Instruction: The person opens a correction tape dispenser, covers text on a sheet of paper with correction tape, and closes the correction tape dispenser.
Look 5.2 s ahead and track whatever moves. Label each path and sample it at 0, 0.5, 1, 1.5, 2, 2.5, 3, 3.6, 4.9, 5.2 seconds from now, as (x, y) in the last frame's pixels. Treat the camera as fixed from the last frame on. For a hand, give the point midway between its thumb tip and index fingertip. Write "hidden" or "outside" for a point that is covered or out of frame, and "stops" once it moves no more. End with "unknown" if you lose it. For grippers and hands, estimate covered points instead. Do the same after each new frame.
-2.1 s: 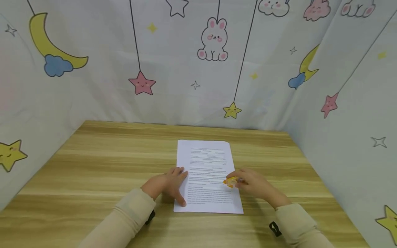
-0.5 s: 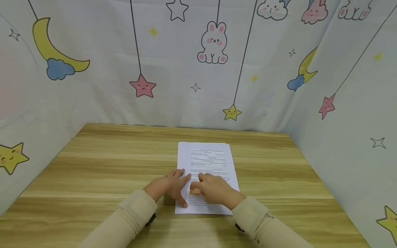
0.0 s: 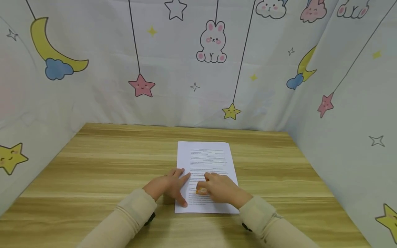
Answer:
yellow-orange correction tape dispenser: (203, 190) (213, 191) (220, 190) (225, 191) (219, 193) (223, 193) (235, 194) (241, 191) (194, 198) (195, 199)
right hand: (198, 190) (208, 191) (216, 188) (221, 189) (216, 190) (218, 192) (230, 192) (235, 189) (191, 196) (191, 196)

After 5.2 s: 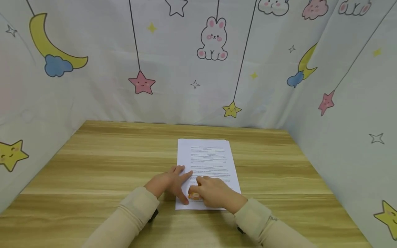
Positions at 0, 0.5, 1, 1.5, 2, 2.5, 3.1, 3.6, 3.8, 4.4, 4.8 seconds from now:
yellow-orange correction tape dispenser: (195, 196) (199, 195) (210, 195) (219, 195) (233, 181) (228, 195) (228, 195) (240, 195) (242, 194) (217, 195) (205, 199)
right hand: (192, 194) (194, 194) (204, 194) (214, 193) (228, 182) (224, 191) (223, 193) (235, 195) (237, 192) (213, 193) (202, 196)

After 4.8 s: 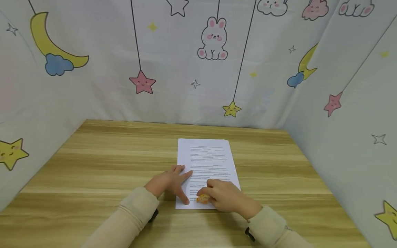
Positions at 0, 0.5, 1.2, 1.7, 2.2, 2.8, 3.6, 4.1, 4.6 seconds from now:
yellow-orange correction tape dispenser: (204, 198) (203, 199) (211, 200) (218, 200) (224, 184) (217, 179) (220, 181) (218, 186) (220, 185)
left hand: (188, 185) (188, 185) (188, 185) (188, 185) (190, 183) (209, 184) (204, 184) (204, 183) (203, 175)
right hand: (201, 195) (202, 197) (206, 198) (213, 198) (218, 183) (214, 176) (216, 178) (214, 187) (217, 184)

